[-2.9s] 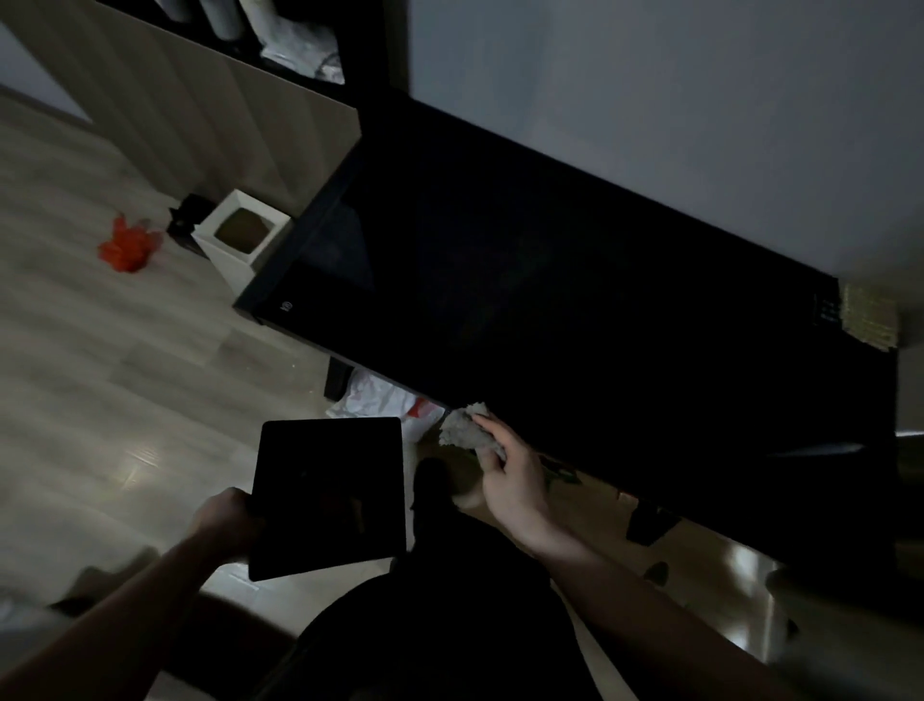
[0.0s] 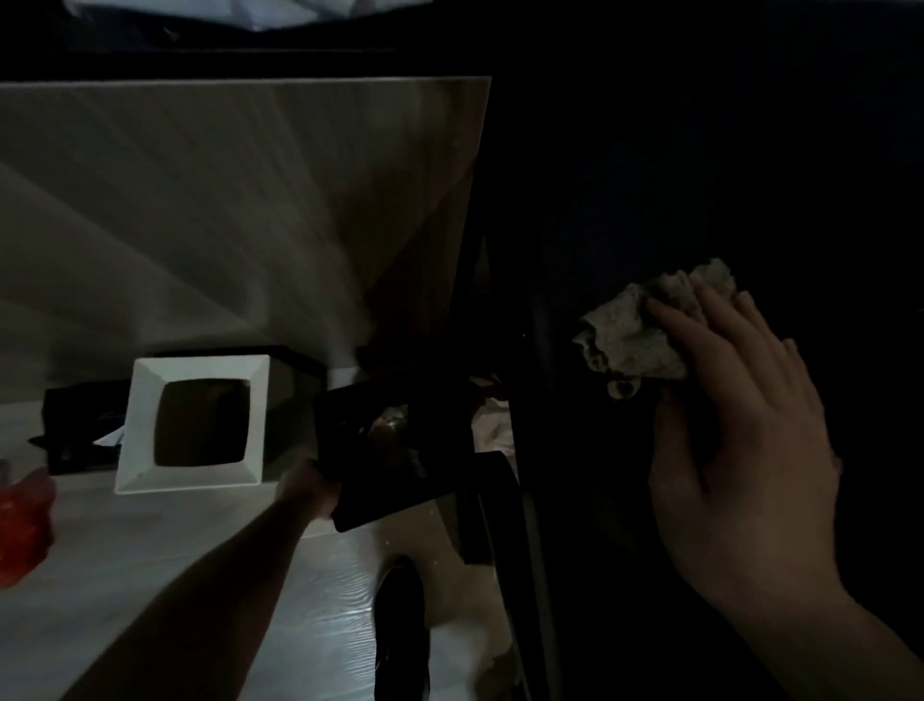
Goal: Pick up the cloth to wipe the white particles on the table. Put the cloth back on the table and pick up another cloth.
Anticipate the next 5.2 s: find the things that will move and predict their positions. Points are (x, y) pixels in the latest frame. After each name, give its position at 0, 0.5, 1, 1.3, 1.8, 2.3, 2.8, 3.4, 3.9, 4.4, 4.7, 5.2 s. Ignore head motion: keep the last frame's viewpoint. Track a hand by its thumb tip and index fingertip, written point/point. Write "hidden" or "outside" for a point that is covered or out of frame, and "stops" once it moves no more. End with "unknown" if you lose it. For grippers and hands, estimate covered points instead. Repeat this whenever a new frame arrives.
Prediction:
black square trash bin: (394, 445) (379, 447) (360, 449) (364, 458) stops
grey cloth: (653, 330) (654, 326) (661, 324) (697, 428) (761, 642) hidden hidden hidden outside outside outside outside
right hand: (669, 397)/(659, 299) (668, 401)/(654, 300) (665, 392)/(666, 296) (667, 516)/(679, 392) outside/(807, 619) unknown

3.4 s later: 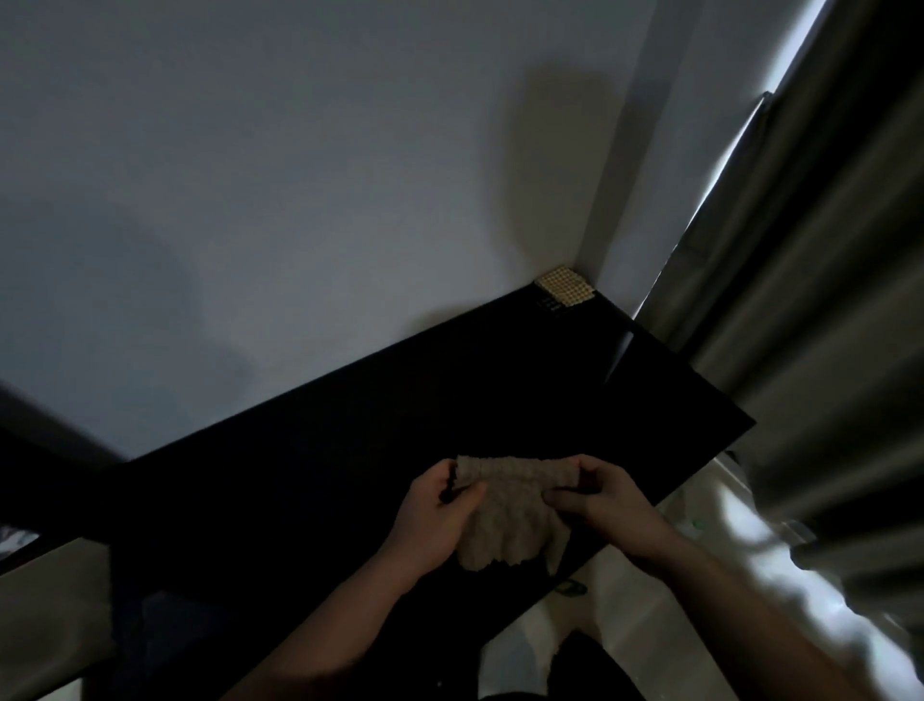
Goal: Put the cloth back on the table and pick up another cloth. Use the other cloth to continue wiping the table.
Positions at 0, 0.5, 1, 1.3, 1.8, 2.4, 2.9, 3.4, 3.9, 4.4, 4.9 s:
grey cloth: (513, 509) (565, 403) (625, 340) (614, 302) (594, 316) (601, 321) stops
yellow checkered cloth: (566, 286) (566, 286) (566, 286) (566, 286) (566, 286) (545, 288) (528, 360) (494, 453) (461, 471) (388, 491) (318, 452)
left hand: (482, 479)/(491, 472) (529, 398)/(528, 394) (605, 337)/(599, 340) (601, 299)/(582, 302) (599, 343)/(586, 324) (533, 375)/(532, 355) (483, 439)/(484, 412) (376, 592)/(359, 566) (329, 662)/(307, 631) (190, 682)/(163, 652) (146, 644)/(113, 643)
right hand: (547, 497)/(547, 481) (587, 396)/(585, 382) (640, 334)/(634, 324) (624, 297)/(619, 283) (602, 309)/(593, 300) (556, 295)/(547, 296) (537, 356)/(526, 354) (501, 452)/(493, 450) (469, 473)/(464, 474) (393, 496)/(383, 481) (327, 454)/(323, 436)

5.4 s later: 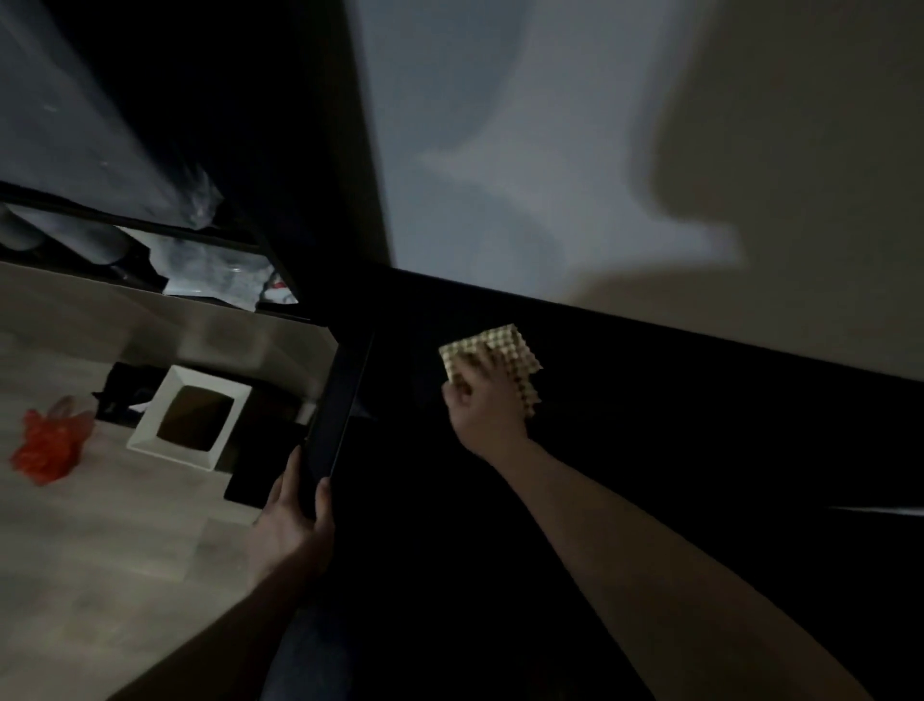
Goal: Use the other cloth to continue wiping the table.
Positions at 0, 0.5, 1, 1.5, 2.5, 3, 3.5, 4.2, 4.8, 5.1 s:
yellow checkered cloth: (491, 364) (448, 300) (402, 483) (429, 390) (362, 694) (477, 349) (472, 397) (468, 481) (514, 362) (498, 560)
right hand: (450, 386)/(455, 364) (425, 322)/(416, 303) (386, 534)/(357, 493) (415, 428)/(405, 386) outside (495, 386)/(471, 347) (463, 424)/(455, 386) (485, 516)/(464, 471) (511, 385)/(505, 349) (496, 593)/(478, 544)

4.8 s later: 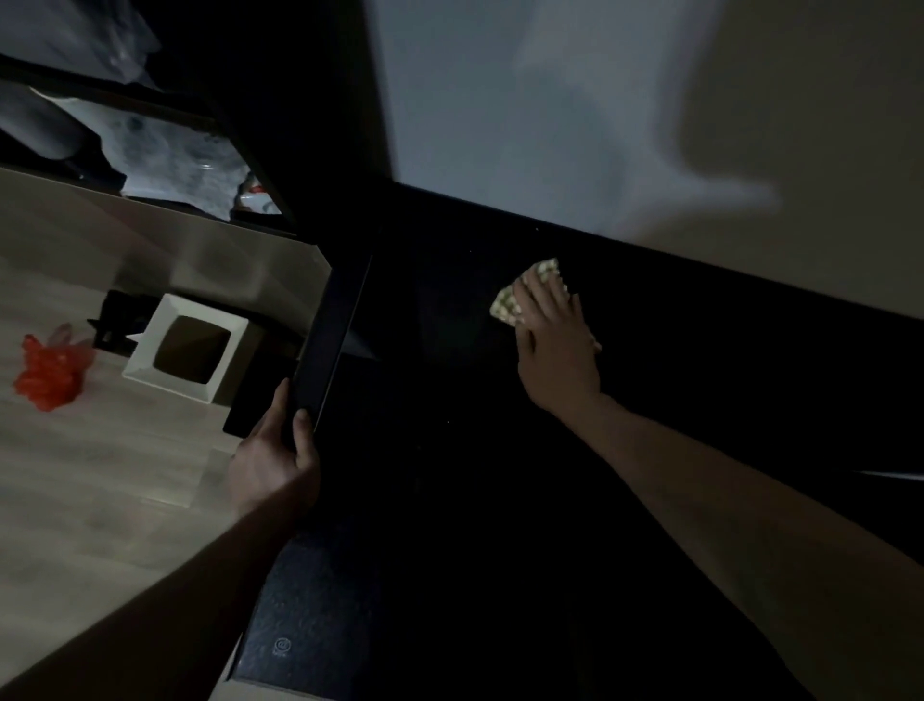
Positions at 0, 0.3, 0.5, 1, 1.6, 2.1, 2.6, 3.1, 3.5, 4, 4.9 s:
yellow checkered cloth: (531, 296) (500, 507) (486, 594) (581, 245) (537, 258) (536, 605) (541, 413) (520, 610) (663, 285) (627, 409) (702, 348)
left hand: (303, 408)/(280, 374) (303, 412)/(278, 379) (303, 414)/(278, 379) (303, 413)/(279, 377) (304, 410)/(286, 380) (306, 413)/(285, 380) (302, 413)/(283, 386) (303, 415)/(285, 391) (303, 412)/(284, 384) (310, 432)/(295, 398) (531, 534)/(507, 482)
right hand: (526, 323)/(521, 282) (497, 543)/(479, 493) (491, 622)/(457, 578) (597, 283)/(583, 235) (539, 285)/(525, 247) (530, 631)/(502, 595) (539, 432)/(530, 389) (530, 615)/(499, 579) (677, 310)/(674, 281) (619, 436)/(599, 398) (720, 366)/(704, 330)

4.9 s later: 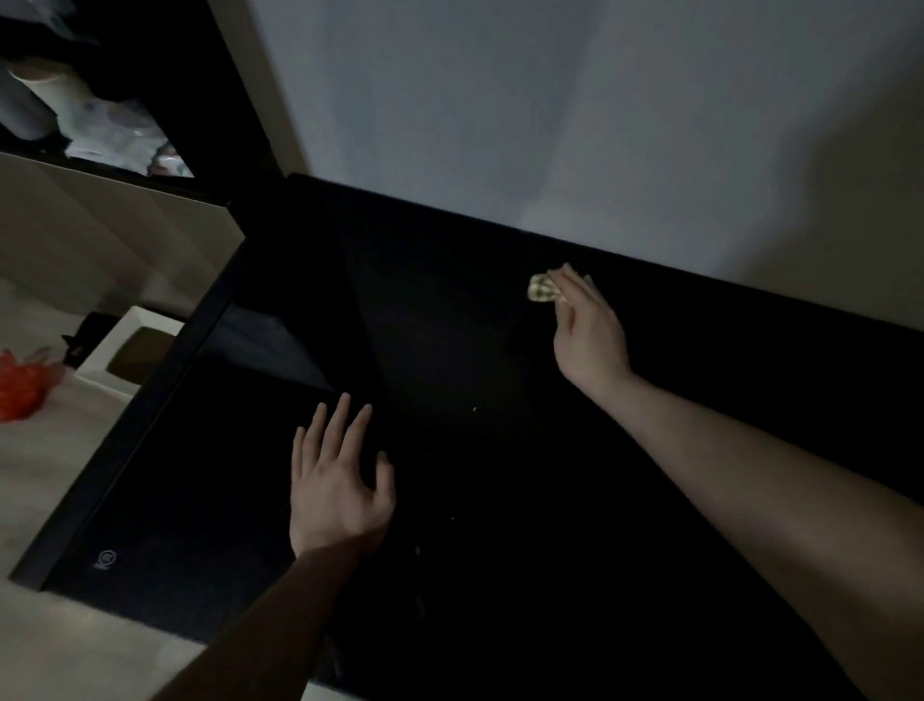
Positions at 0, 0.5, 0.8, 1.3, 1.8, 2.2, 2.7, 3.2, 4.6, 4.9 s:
yellow checkered cloth: (547, 288) (478, 539) (453, 610) (612, 306) (550, 618) (625, 422) (635, 388) outside (725, 412) (725, 325)
left hand: (381, 457)/(365, 408) (375, 457)/(363, 407) (375, 456)/(364, 408) (376, 454)/(363, 407) (376, 455)/(364, 407) (378, 455)/(365, 408) (377, 455)/(365, 407) (393, 459)/(373, 417) (567, 520)/(541, 461) (563, 518)/(538, 459)
right hand: (562, 300)/(549, 273) (531, 592)/(483, 551) (418, 532)/(400, 525) (604, 326)/(592, 301) (552, 644)/(506, 611) (658, 446)/(627, 408) (638, 419)/(619, 381) outside/(592, 693) (764, 437)/(731, 398) (718, 347)/(706, 319)

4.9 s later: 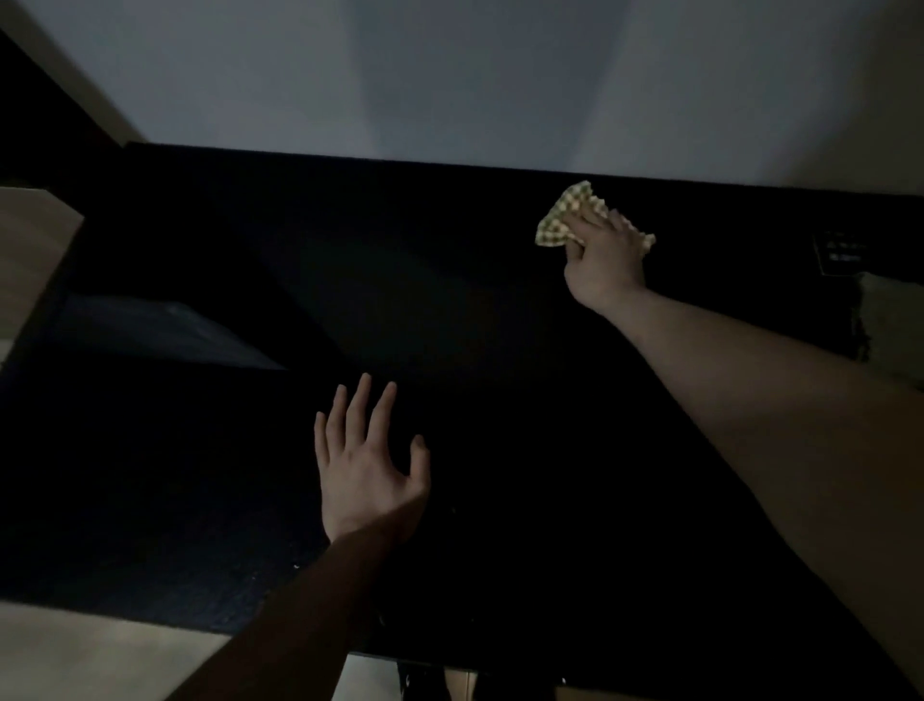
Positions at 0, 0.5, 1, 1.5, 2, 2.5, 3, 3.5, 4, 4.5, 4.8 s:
yellow checkered cloth: (583, 218) (518, 569) (654, 322) (665, 354) (641, 546) (735, 310) (739, 622) (632, 468) (661, 642) (812, 400) (818, 639)
right hand: (577, 243)/(567, 217) (541, 592)/(496, 565) (692, 349)/(654, 321) (682, 393)/(655, 361) (678, 557)/(654, 524) (738, 353)/(718, 317) (764, 694)/(732, 624) (642, 503)/(626, 448) (711, 683)/(673, 610) (802, 446)/(792, 386) (863, 697)/(799, 626)

